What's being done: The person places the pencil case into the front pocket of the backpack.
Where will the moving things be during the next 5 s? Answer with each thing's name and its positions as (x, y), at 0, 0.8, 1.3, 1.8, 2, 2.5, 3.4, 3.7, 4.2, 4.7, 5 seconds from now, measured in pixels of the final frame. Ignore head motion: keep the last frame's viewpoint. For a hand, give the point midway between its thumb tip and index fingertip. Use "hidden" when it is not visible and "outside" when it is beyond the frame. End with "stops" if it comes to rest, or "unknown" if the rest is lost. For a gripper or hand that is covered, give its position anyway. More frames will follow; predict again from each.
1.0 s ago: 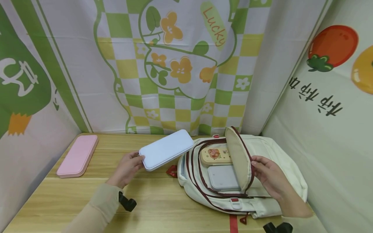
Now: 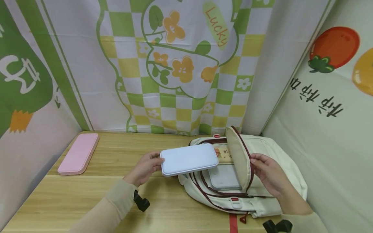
light blue pencil case: (189, 159) (206, 168) (211, 172) (214, 172) (215, 173) (216, 174) (223, 176) stops
left hand: (167, 156) (183, 161) (189, 164) (192, 165) (194, 165) (202, 168) (217, 170) (218, 170) (220, 171) (215, 167) (213, 166)
right hand: (252, 158) (251, 158) (250, 158) (245, 157) (243, 157) (233, 157) (233, 158) (234, 158) stops

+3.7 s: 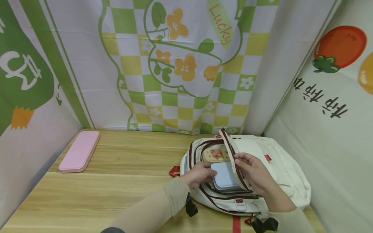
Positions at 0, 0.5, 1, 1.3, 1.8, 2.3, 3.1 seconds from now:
left hand: (220, 170) (221, 170) (216, 166) (214, 165) (199, 155) (178, 147) (144, 136)

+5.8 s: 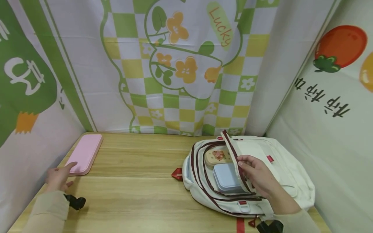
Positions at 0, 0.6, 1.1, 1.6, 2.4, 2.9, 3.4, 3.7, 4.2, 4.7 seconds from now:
pink pencil case: (83, 154) (84, 154) (85, 154) (84, 153) (85, 153) (87, 152) (90, 149) (94, 147) (102, 143) (114, 140)
left hand: (71, 165) (78, 168) (78, 165) (73, 165) (73, 164) (76, 161) (79, 159) (82, 156) (89, 152) (98, 148)

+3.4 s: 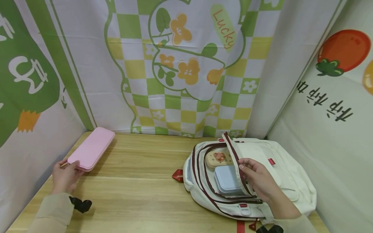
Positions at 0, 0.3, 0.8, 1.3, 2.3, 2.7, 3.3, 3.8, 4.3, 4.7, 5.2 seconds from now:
pink pencil case: (91, 149) (95, 146) (104, 142) (115, 140) (134, 140) (143, 142) (163, 144) (178, 146) (190, 149) (199, 153) (206, 155)
left hand: (80, 158) (83, 156) (90, 152) (100, 148) (116, 146) (125, 146) (145, 146) (159, 145) (171, 146) (179, 148) (187, 150)

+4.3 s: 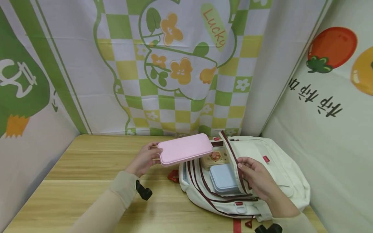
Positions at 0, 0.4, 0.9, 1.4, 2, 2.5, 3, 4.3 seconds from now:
pink pencil case: (185, 149) (194, 152) (201, 155) (205, 155) (208, 156) (212, 156) (213, 155) hidden
left hand: (165, 147) (174, 149) (182, 150) (188, 150) (196, 150) (205, 149) (208, 148) unknown
right hand: (238, 162) (238, 162) (238, 163) (238, 163) (232, 163) (231, 163) (229, 164) unknown

